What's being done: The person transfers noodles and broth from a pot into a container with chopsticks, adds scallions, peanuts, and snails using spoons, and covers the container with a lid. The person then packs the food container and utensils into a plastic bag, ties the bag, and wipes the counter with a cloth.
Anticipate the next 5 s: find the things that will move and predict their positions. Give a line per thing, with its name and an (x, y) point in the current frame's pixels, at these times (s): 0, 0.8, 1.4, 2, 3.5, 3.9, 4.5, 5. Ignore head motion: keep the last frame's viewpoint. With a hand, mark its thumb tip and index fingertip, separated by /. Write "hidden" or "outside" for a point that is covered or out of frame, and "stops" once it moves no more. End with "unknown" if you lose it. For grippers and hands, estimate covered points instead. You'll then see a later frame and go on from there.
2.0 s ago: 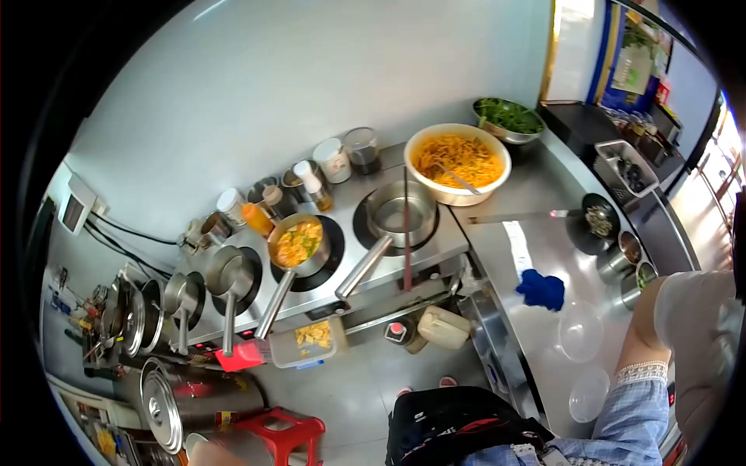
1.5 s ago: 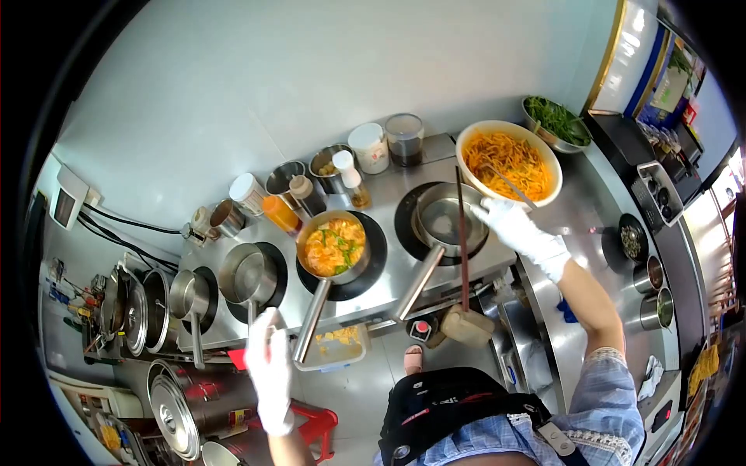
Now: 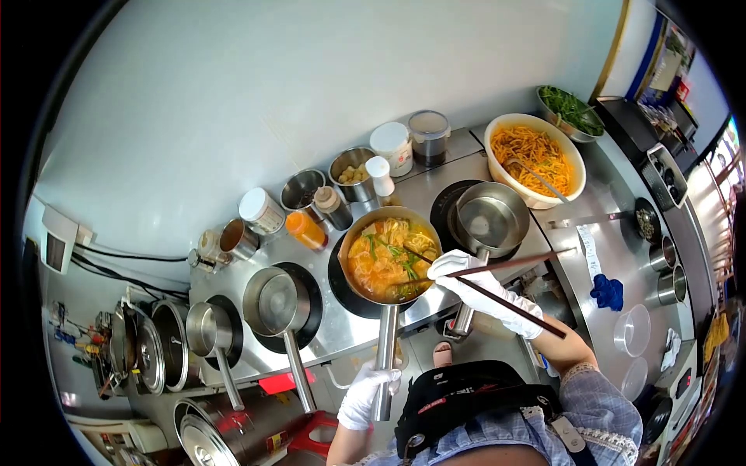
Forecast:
steel saucepan with long handle: (390, 256) (560, 272) (637, 325) (640, 298) stops
pair of long brown chopsticks: (480, 280) (618, 316) (658, 366) (677, 351) (659, 370) (663, 373) (682, 383) (680, 374)
left hand: (399, 372)/(400, 363) (517, 386)/(515, 376) (605, 405)/(603, 398) (622, 369)/(618, 364) (629, 362)/(626, 352) stops
right hand: (443, 280)/(438, 277) (618, 304)/(612, 299) (667, 361)/(665, 357) (687, 350)/(686, 347) (662, 355)/(662, 353) (667, 361)/(666, 357) (686, 368)/(686, 366) (683, 360)/(683, 358)

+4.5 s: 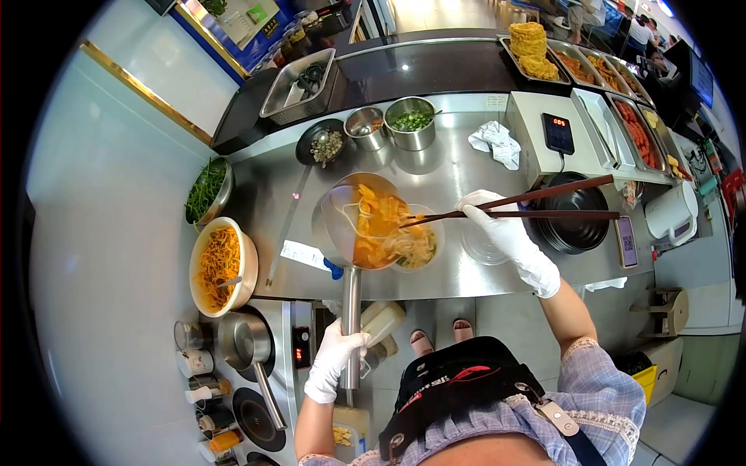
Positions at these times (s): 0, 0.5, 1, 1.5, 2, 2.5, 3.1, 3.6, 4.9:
pair of long brown chopsticks: (504, 209) (482, 210) (497, 224) (497, 206) (456, 195) (484, 193) (504, 202) (439, 262) (475, 275)
right hand: (465, 210)/(463, 209) (443, 218)/(439, 217) (458, 222)/(458, 223) (450, 215)/(450, 213) (431, 193)/(426, 197) (484, 180)/(478, 184) (474, 197)/(469, 199) (423, 255)/(414, 247) (462, 276)/(454, 267)

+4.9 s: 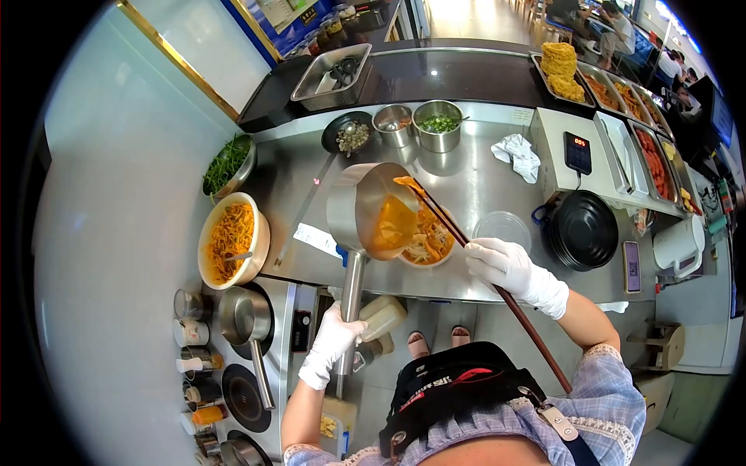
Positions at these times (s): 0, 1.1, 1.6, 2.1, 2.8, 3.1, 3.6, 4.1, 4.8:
steel saucepan with long handle: (373, 212) (377, 213) (383, 213) (391, 211) (395, 210) (395, 208) (375, 215) (285, 306) (213, 412)
pair of long brown chopsticks: (487, 270) (500, 235) (485, 231) (492, 233) (515, 244) (513, 243) (525, 242) (469, 220) (236, 350)
left hand: (366, 325)/(358, 311) (366, 324)/(356, 312) (362, 324)/(348, 310) (364, 325)/(351, 308) (361, 326)/(347, 312) (362, 326)/(348, 311) (370, 331)/(362, 322) (340, 408)/(336, 394) (269, 456)/(270, 450)
right hand: (475, 271)/(469, 260) (463, 230)/(460, 222) (449, 227)/(444, 221) (457, 224)/(454, 219) (482, 236)/(479, 232) (481, 235)/(478, 231) (492, 237)/(488, 237) (492, 211)/(482, 210) (236, 345)/(232, 345)

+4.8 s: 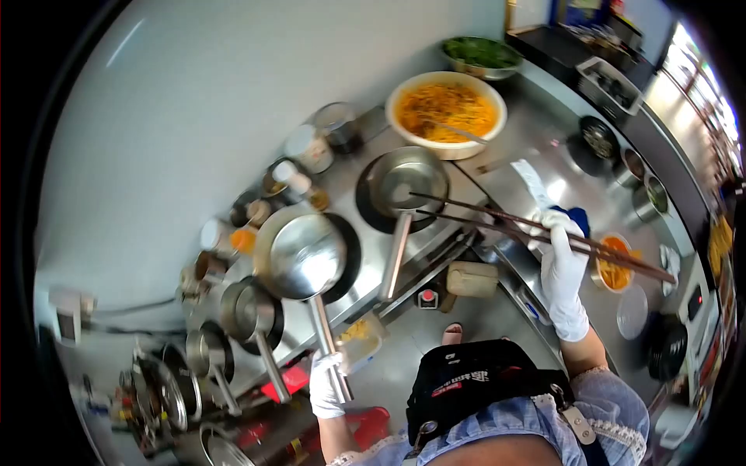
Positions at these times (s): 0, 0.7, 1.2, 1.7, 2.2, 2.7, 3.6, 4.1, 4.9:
pair of long brown chopsticks: (542, 232) (685, 310) (667, 327) (653, 325) (661, 321) (679, 328) (664, 306) (663, 299) (502, 209)
left hand: (339, 354)/(341, 346) (370, 291)/(371, 292) (445, 267)/(428, 257) (569, 266)/(570, 259) (571, 259)/(572, 256) (571, 261)/(571, 260) (555, 262)/(555, 263) (556, 264)/(556, 263) (417, 274)/(393, 259)
right hand: (553, 228)/(545, 223) (683, 300)/(679, 295) (659, 312)/(662, 307) (648, 308)/(653, 298) (656, 310)/(659, 306) (678, 324)/(675, 322) (665, 300)/(660, 298) (662, 292)/(657, 290) (495, 209)/(484, 200)

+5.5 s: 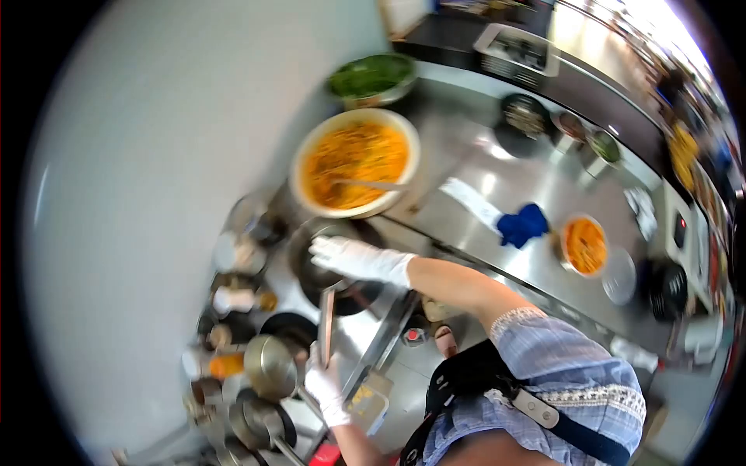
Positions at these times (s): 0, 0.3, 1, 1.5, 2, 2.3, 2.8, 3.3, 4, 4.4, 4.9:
pair of long brown chopsticks: (365, 275) (342, 271) stops
steel canister of chopped scallions: (601, 150) (601, 150) (601, 149) (600, 173) (586, 184) (582, 188) (583, 184) (600, 175) (604, 168) stops
steel canister of peanuts: (568, 129) (568, 129) (568, 129) (568, 129) (568, 129) (568, 129) (568, 129) (568, 129) (577, 147) (578, 164) (582, 177)
metal scallion spoon: (621, 160) (621, 160) (612, 149) (614, 188) (601, 203) (611, 210) (611, 214) (615, 154) stops
metal peanut spoon: (560, 128) (560, 128) (560, 128) (560, 128) (560, 128) (560, 128) (560, 128) (560, 128) (564, 149) (574, 179) (593, 198)
left hand: (334, 356)/(314, 345) (338, 325)/(317, 319) (600, 154)/(592, 155) (591, 175)/(589, 175) (575, 188)/(573, 187) (570, 192)/(569, 191) (572, 188)/(570, 187) (592, 171)/(588, 174) (567, 151)/(564, 149) (567, 168)/(564, 165) (569, 181)/(566, 176)
right hand: (339, 267)/(322, 260) (518, 230)/(507, 218) (620, 146)/(619, 145) (629, 186)/(627, 184) (626, 198)/(620, 200) (640, 209)/(634, 210) (633, 241)/(633, 233) (638, 179)/(644, 175) (597, 154)/(595, 151) (602, 184)/(599, 181) (629, 201)/(623, 200)

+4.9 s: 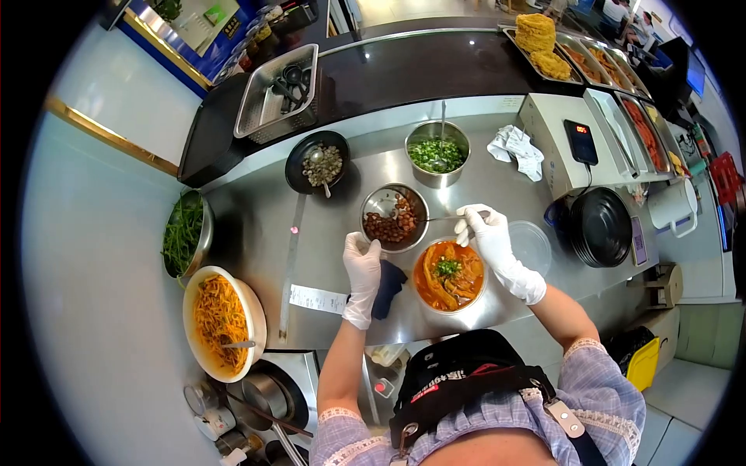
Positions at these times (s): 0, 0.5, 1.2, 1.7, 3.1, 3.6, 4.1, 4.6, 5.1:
steel canister of peanuts: (394, 218) (386, 211) (381, 145) stops
black bowl of snails: (318, 163) (318, 163) (318, 163) (326, 175) (359, 223) (357, 222) (366, 223) (380, 225) (365, 218)
metal peanut spoon: (429, 220) (470, 278) (394, 140) stops
metal snail spoon: (322, 176) (322, 176) (322, 176) (335, 190) (386, 241) (390, 239) (410, 238) (464, 251) (400, 221)
left hand: (378, 240)/(371, 237) (373, 230)/(365, 228) (323, 204)/(333, 206) (318, 205)/(316, 198) (338, 255)/(338, 244) (338, 257)/(339, 247) (345, 258)/(347, 248) (358, 257)/(359, 247) (346, 251)/(344, 241)
right hand: (468, 210)/(458, 214) (496, 285)/(488, 277) (422, 184)/(416, 167) (356, 223)/(341, 199) (393, 236)/(390, 238) (408, 224)/(402, 230) (435, 222)/(430, 227) (505, 260)/(499, 253) (439, 227)/(434, 216)

